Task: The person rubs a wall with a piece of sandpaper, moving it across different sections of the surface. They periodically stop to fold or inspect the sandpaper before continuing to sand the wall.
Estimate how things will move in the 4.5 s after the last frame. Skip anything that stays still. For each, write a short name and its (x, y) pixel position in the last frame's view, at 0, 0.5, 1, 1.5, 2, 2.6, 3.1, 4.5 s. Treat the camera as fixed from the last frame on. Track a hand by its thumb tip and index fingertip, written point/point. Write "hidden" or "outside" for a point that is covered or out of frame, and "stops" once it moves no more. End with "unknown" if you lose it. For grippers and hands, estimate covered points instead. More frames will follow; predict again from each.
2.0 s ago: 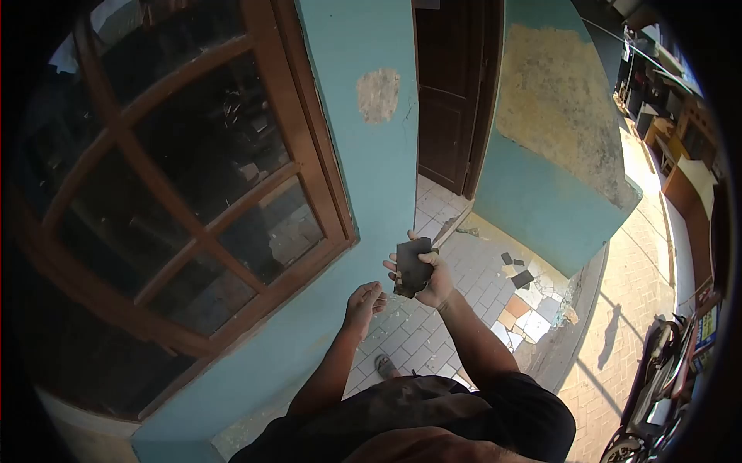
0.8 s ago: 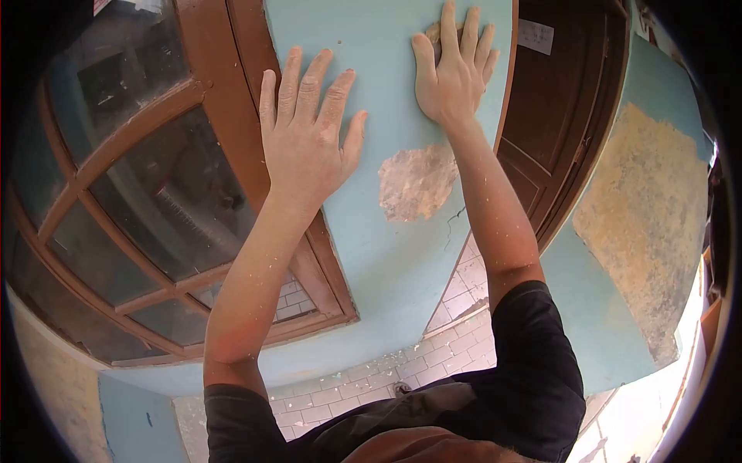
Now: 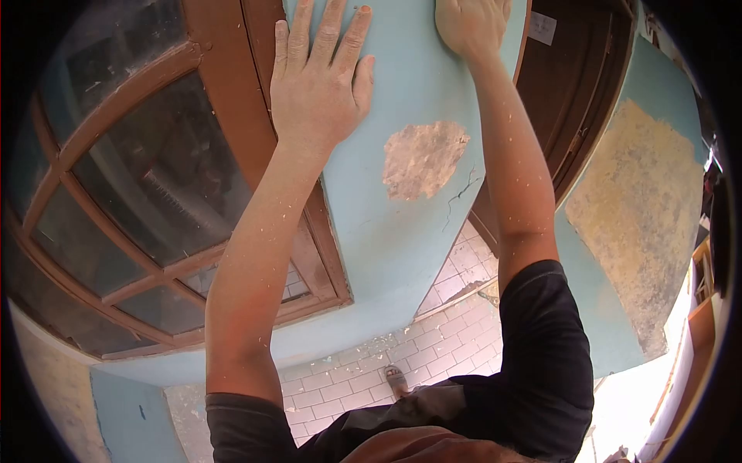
dark gray folded sandpaper: hidden hidden hidden (483, 61) (470, 120) (463, 66) (440, 124) (455, 154)
right hand: outside outside outside (460, 67)/(488, 33) (449, 123)/(471, 91) (442, 76)/(455, 38) (416, 135)/(430, 96) (433, 158)/(455, 130)

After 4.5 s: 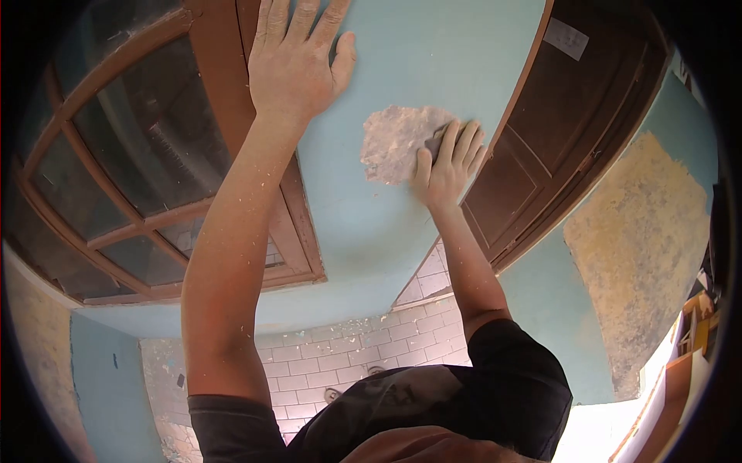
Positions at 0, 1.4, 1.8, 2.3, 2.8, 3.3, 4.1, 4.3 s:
dark gray folded sandpaper: (446, 145) (439, 150) (489, 45) (495, 5) outside (484, 95) (413, 255) (419, 248)
right hand: (421, 146)/(451, 120) (410, 150)/(437, 119) (463, 48)/(500, 19) (467, 5)/outside (467, 6)/outside (472, 99)/(492, 67) (429, 254)/(438, 226) (433, 248)/(440, 219)

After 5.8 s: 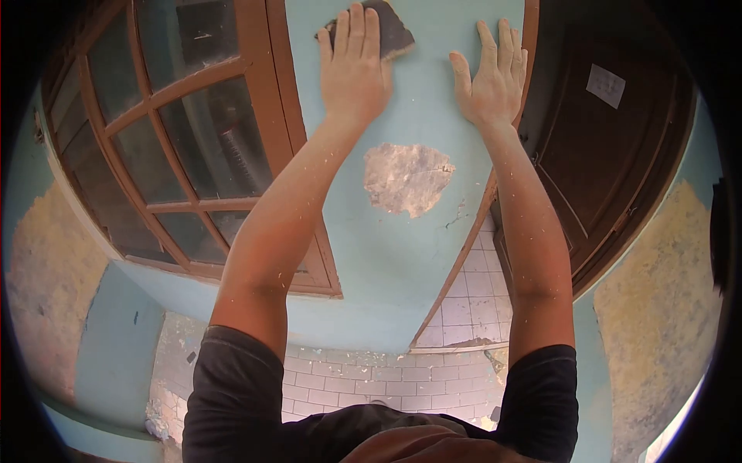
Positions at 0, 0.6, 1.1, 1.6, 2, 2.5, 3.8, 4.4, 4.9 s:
dark gray folded sandpaper: (369, 32) (421, 126) (417, 112) (412, 92) (426, 144) (407, 128) (415, 160) (379, 209) (362, 206)
left hand: (383, 57)/(376, 12) (425, 144)/(432, 104) (417, 125)/(429, 88) (415, 110)/(425, 74) (426, 160)/(442, 131) (400, 146)/(423, 111) (410, 177)/(425, 144) (380, 221)/(388, 190) (368, 213)/(359, 182)
right hand: (449, 54)/(477, 22) (467, 58)/(485, 36) (464, 61)/(480, 42) (467, 68)/(483, 41) (472, 68)/(492, 45) (464, 65)/(480, 45) (479, 69)/(499, 48) (478, 68)/(496, 50) (485, 68)/(501, 45)

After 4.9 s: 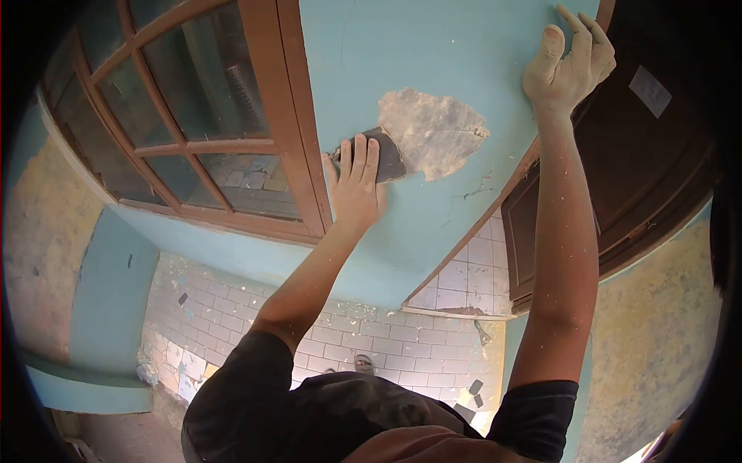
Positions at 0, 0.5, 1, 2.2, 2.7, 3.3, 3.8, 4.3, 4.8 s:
dark gray folded sandpaper: (370, 159) (380, 177) (391, 177) (344, 61) (348, 30) (362, 108) (396, 124) (391, 93) (410, 98)
left hand: (375, 167)/(370, 130) (381, 195)/(382, 159) (368, 162)/(396, 172) (315, 110)/(306, 74) (312, 113)/(305, 78) unknown
right hand: (551, 27)/(571, 10) (546, 27)/(553, 6) (390, 175)/(374, 148) (304, 70)/(323, 32) (308, 35)/outside (325, 118)/(336, 90) (364, 123)/(384, 95) (353, 96)/(384, 63) (374, 94)/(404, 64)

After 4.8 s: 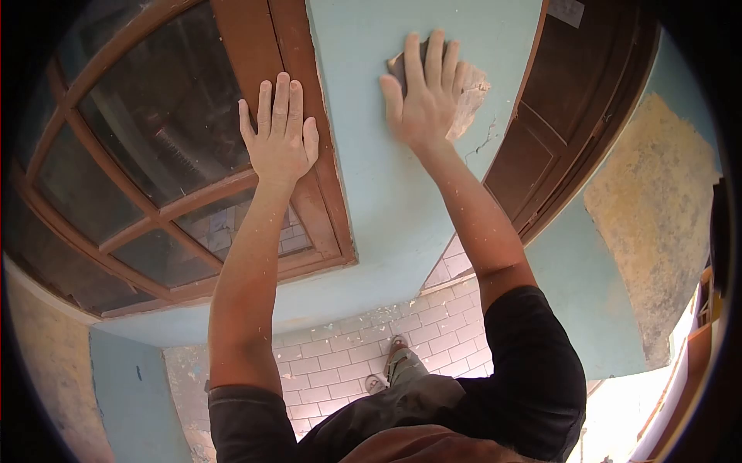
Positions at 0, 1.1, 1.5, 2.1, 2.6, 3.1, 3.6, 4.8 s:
dark gray folded sandpaper: (424, 69) (506, 16) (466, 58) (427, 141) (441, 161) outside outside outside
right hand: (387, 74)/(407, 40) (502, 11)/outside (438, 68)/(462, 37) (421, 142)/(423, 128) (451, 148)/(445, 127) outside outside outside

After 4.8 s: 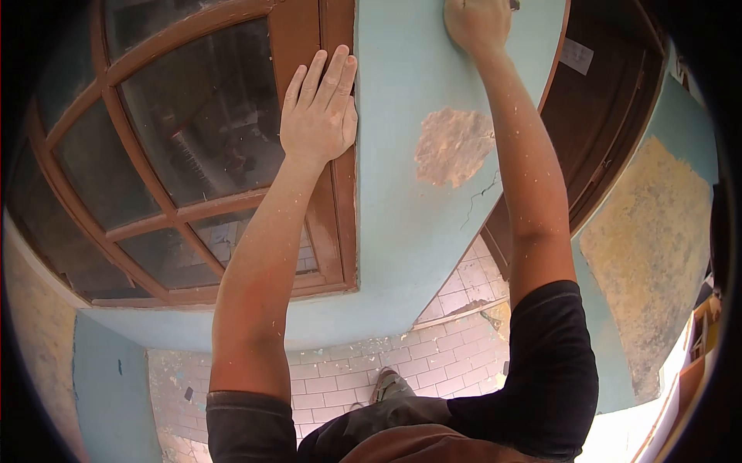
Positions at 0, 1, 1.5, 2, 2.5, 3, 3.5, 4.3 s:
dark gray folded sandpaper: (493, 5) (519, 93) (507, 107) (454, 97) (431, 103) (401, 87) (407, 75) (458, 119)
right hand: outside (492, 96)/(512, 77) (486, 108)/(509, 92) (425, 108)/(445, 81) (400, 115)/(412, 88) (377, 100)/(390, 72) (397, 83)/(413, 51) (436, 128)/(446, 104)

